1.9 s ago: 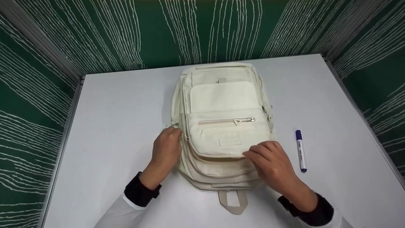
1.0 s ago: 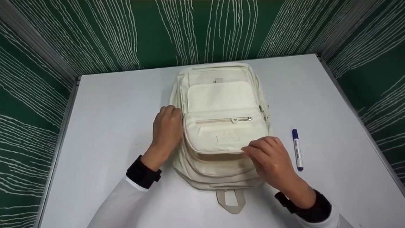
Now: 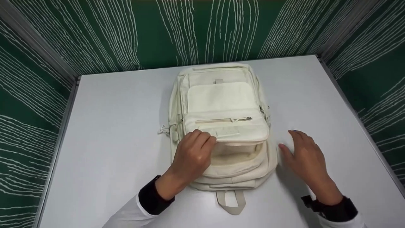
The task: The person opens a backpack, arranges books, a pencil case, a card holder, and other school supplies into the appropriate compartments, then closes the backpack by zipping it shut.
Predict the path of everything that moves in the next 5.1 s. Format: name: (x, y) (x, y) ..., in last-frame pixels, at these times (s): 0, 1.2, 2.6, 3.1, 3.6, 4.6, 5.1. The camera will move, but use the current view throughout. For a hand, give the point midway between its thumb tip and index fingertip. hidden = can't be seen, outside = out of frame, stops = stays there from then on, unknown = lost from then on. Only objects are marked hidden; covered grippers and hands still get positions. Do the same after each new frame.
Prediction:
left hand: (223, 139) (221, 130) (217, 136) (219, 138) (217, 140) (220, 149) (188, 116)
right hand: (293, 139) (300, 152) (235, 143) (234, 134) unknown

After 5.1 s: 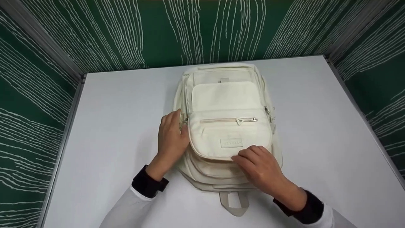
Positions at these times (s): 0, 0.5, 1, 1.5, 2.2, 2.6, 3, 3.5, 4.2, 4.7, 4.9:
left hand: (193, 117) (193, 123) (194, 134) (199, 153) (214, 171) (235, 176) (245, 175) (243, 178) (225, 158) (222, 159) (222, 159)
right hand: (243, 157) (243, 158) (241, 157) (240, 157) (240, 156) (240, 155) (240, 158) (236, 165) (241, 168) (251, 167) (261, 164)

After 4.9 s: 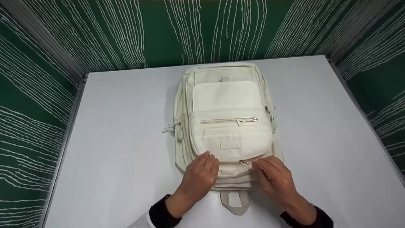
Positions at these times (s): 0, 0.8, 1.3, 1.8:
right hand: (261, 164) (287, 139) (286, 121) (282, 110)

